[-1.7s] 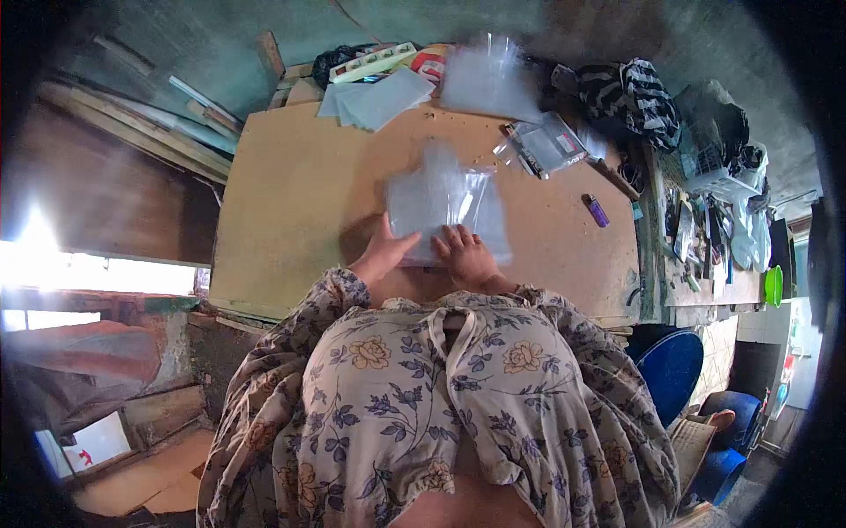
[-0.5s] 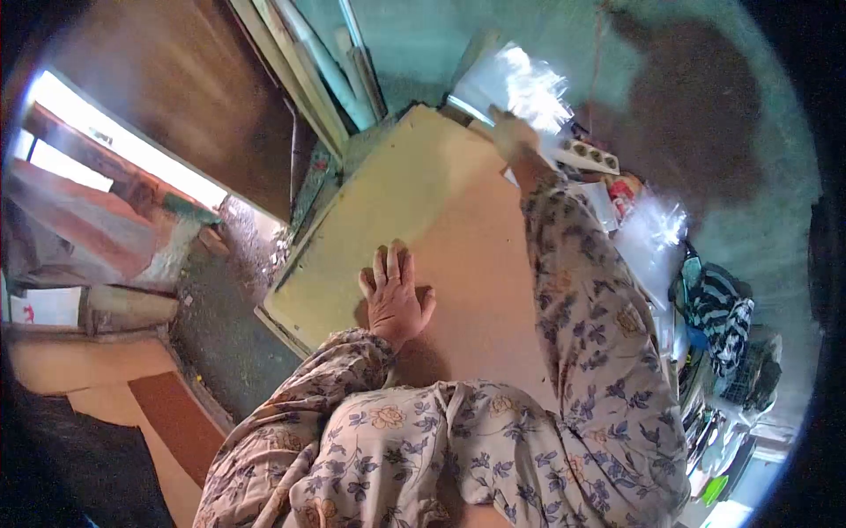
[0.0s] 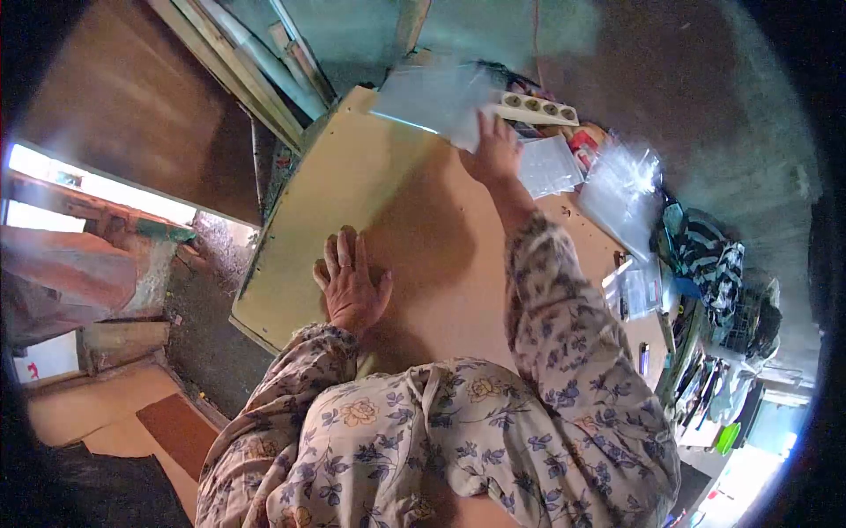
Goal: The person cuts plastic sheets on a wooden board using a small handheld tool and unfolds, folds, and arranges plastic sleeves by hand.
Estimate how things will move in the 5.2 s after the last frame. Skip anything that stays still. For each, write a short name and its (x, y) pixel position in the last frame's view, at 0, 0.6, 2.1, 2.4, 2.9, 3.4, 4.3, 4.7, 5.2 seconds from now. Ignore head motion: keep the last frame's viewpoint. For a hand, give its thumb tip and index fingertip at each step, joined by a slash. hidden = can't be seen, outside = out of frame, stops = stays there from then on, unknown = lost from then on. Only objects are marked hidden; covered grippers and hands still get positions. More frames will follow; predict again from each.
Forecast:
long folded bundle of plastic sleeves: (550, 166) (549, 204) (590, 386) (590, 367) (610, 358) (594, 359) (558, 309) (573, 367) (584, 380)
left hand: (384, 275)/(358, 237) (385, 269)/(361, 234) (580, 315)/(580, 315) (567, 310)/(568, 307) (583, 374)/(572, 338) (580, 355)/(584, 340) (506, 289)/(506, 283) (519, 360)/(522, 355) (556, 374)/(563, 374)
right hand: (456, 152)/(476, 117) (528, 246)/(530, 241) (559, 443)/(566, 415) (559, 423)/(561, 403) (573, 390)/(571, 386) (595, 367)/(594, 358) (619, 347)/(621, 344) (540, 384)/(555, 359) (554, 387)/(552, 373)

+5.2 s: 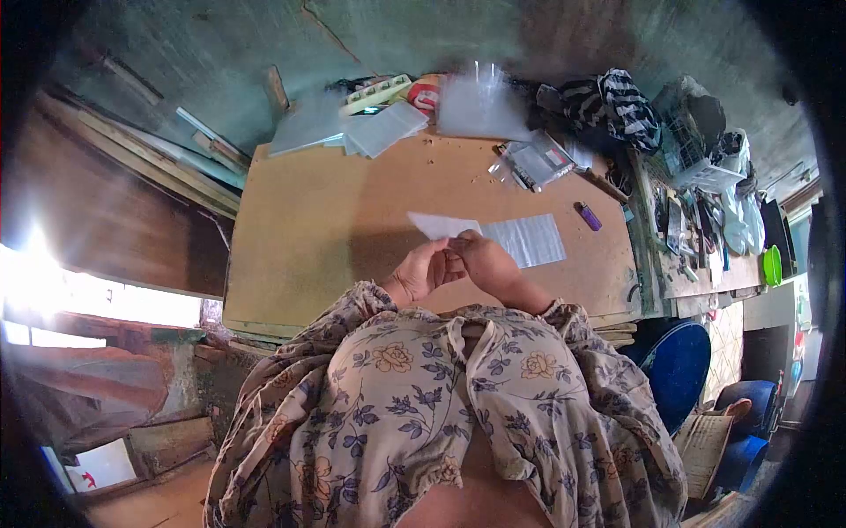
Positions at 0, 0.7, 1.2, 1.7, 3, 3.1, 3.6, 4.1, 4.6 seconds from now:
long folded bundle of plastic sleeves: (484, 238) (489, 256) (354, 156) (328, 183) stops
long transparent plastic sleeve: hidden hidden (606, 147) (525, 198) (507, 246) (500, 248) (481, 250) (486, 242) (474, 231)
left hand: (444, 241)/(463, 244) (448, 249)/(462, 245) (300, 192)/(303, 190) (395, 216)/(378, 187) (415, 204)/(411, 214) (411, 209)/(401, 213) (421, 241)/(417, 233) (409, 267)/(410, 235) (389, 235)/(387, 205)
right hand: (462, 259)/(453, 249) (465, 242)/(477, 247) (647, 183)/(642, 189) (577, 148)/(571, 158) (586, 209)/(582, 218) (575, 216)/(577, 222) (514, 262)/(514, 249) (546, 224)/(550, 219) unknown

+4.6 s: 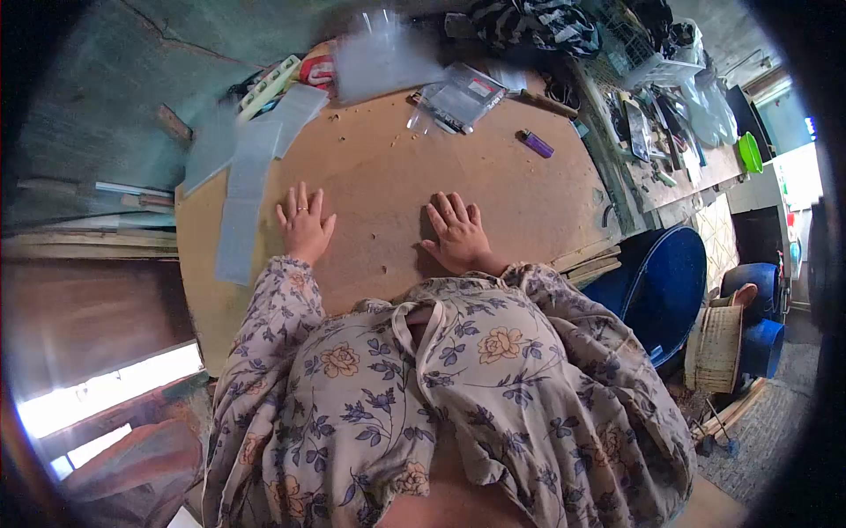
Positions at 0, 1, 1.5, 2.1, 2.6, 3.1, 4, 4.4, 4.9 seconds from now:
clear plastic sleeve with glossy flap: (420, 120) (428, 117) (387, 141) (392, 134) (396, 141) (392, 167) (395, 200) (391, 211) (391, 216)
left hand: (330, 219)/(318, 191) (351, 242)/(334, 211) (374, 151)/(356, 132) (333, 143)/(343, 142) (339, 151)/(341, 144) (401, 153)/(396, 159) (339, 193)/(334, 194) (305, 221)/(294, 220) (370, 210)/(365, 184)

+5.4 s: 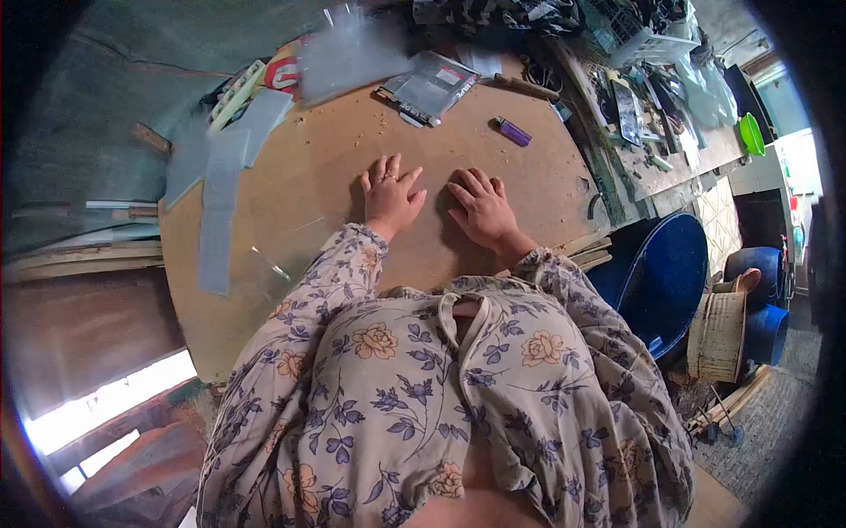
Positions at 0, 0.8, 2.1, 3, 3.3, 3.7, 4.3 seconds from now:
small dark cutting blade: (592, 205) (592, 205) (592, 202) (440, 178) (440, 178) (445, 171) (496, 156)
right hand: (455, 212)/(454, 185) (458, 214)/(458, 187) (592, 204)/(597, 209) (452, 182)/(452, 181) (452, 183)/(452, 181) (459, 177)/(457, 175) (501, 167)/(503, 165)

